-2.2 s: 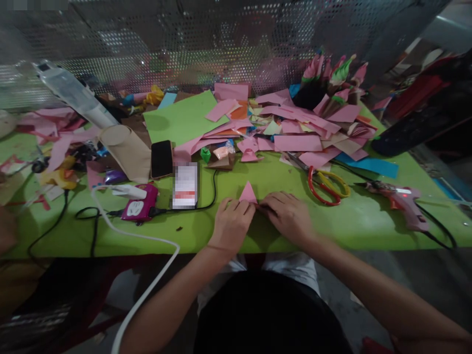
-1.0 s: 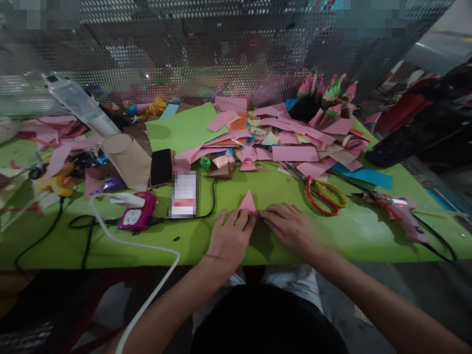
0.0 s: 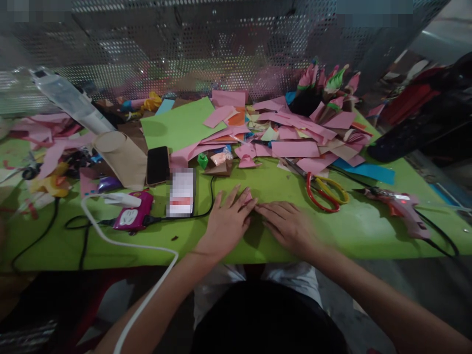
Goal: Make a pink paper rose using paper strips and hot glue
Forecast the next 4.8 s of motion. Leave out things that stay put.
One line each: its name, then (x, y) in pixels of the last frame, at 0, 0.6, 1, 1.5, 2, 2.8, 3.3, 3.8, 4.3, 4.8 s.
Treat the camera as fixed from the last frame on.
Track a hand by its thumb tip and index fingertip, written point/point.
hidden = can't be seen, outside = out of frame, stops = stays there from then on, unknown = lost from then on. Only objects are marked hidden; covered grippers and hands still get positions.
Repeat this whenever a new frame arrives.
left hand: (250, 216)/(256, 200) (248, 229)/(251, 209) (255, 228)/(254, 205) (254, 214)/(255, 194) (254, 203)/(255, 186) (250, 204)/(250, 187) (251, 204)/(250, 185) (246, 189)/(251, 183) (246, 195)/(249, 192) (246, 193)/(247, 194)
right hand: (265, 220)/(253, 210) (264, 216)/(253, 207) (267, 213)/(255, 201) (264, 213)/(254, 197) (264, 207)/(255, 193) (261, 202)/(253, 190) (256, 204)/(256, 187) (260, 189)/(257, 189) (262, 193)/(256, 195) (266, 193)/(256, 193)

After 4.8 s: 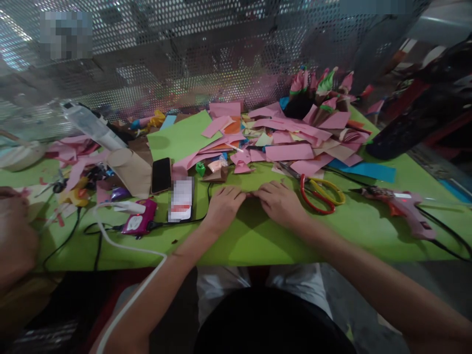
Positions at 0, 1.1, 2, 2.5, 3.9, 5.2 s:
left hand: (241, 198)/(244, 199) (245, 208)/(245, 192) (244, 208)/(245, 190) (245, 211)/(245, 192) (246, 216)/(246, 195) (246, 195)/(245, 192)
right hand: (261, 198)/(252, 197) (259, 202)/(251, 195) (258, 202)/(251, 195) (256, 204)/(250, 195) (254, 208)/(249, 195) (260, 194)/(251, 192)

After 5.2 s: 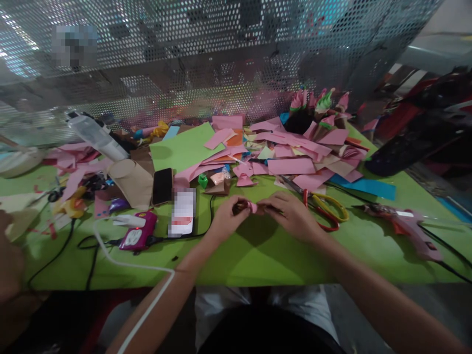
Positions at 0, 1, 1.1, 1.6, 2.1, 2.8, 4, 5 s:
pink paper petal: (252, 207) (241, 202) (239, 198) (250, 188) (229, 190) (245, 192) stops
yellow pencil: (263, 208) (252, 201) (249, 198) (259, 184) (258, 179) hidden hidden hidden
left hand: (251, 209)/(250, 206) (242, 203)/(238, 198) (241, 199)/(238, 195) (243, 177)/(245, 175) (228, 182)/(230, 183) (250, 195)/(248, 199) (246, 189)/(243, 192) (244, 187)/(240, 190)
right hand: (265, 208)/(256, 206) (249, 200)/(258, 206) (242, 197)/(256, 205) (259, 180)/(263, 185) (255, 181)/(251, 181) (258, 184)/(251, 186) (250, 188)/(249, 185) (244, 192)/(242, 187)

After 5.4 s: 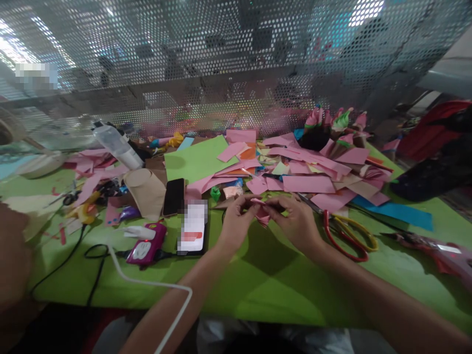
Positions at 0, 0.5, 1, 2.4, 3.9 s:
left hand: (261, 206)/(261, 201) (262, 204)/(261, 200) (259, 202)/(257, 202) (255, 198)/(252, 202) (250, 198)/(250, 197)
right hand: (265, 206)/(261, 209) (270, 208)/(259, 205) (270, 212)/(260, 208) (270, 209)/(261, 207) (274, 210)/(266, 206)

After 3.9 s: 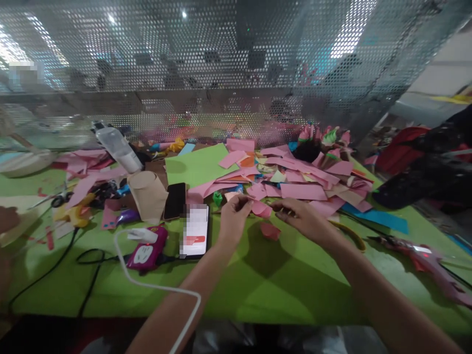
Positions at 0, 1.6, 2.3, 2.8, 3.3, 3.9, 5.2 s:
pink paper petal: (260, 208) (267, 212) (268, 213) (267, 217) (280, 230) (276, 225) (267, 220)
pink hot glue gun: (426, 263) (426, 263) outside (356, 190) (396, 240) (374, 206) (312, 223)
left hand: (254, 202)/(253, 201) (267, 209)/(261, 214) (265, 212)/(260, 216) (263, 215)/(258, 219) (276, 225)/(275, 230) (273, 220)/(272, 226) (261, 221)/(255, 227)
right hand: (275, 214)/(267, 210) (319, 212)/(312, 209) outside/(465, 264) (342, 201)/(331, 199) (390, 239)/(373, 247) (357, 211)/(358, 215) (297, 232)/(295, 230)

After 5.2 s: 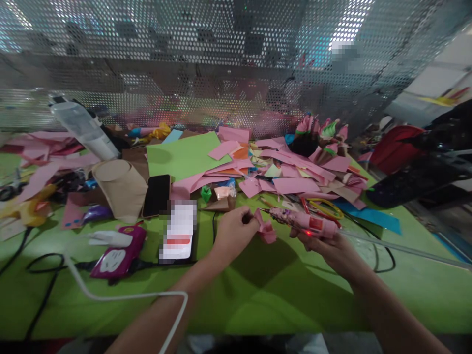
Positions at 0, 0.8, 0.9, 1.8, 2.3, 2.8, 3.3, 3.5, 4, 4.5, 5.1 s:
right hand: (293, 235)/(290, 232) (294, 234)/(287, 230) (295, 235)/(287, 229) (294, 236)/(287, 238) (294, 237)/(289, 240) (292, 238)/(288, 239) (293, 236)/(283, 236) (296, 236)/(284, 236) (293, 235)/(286, 238) (294, 236)/(281, 232) (295, 236)/(280, 230)

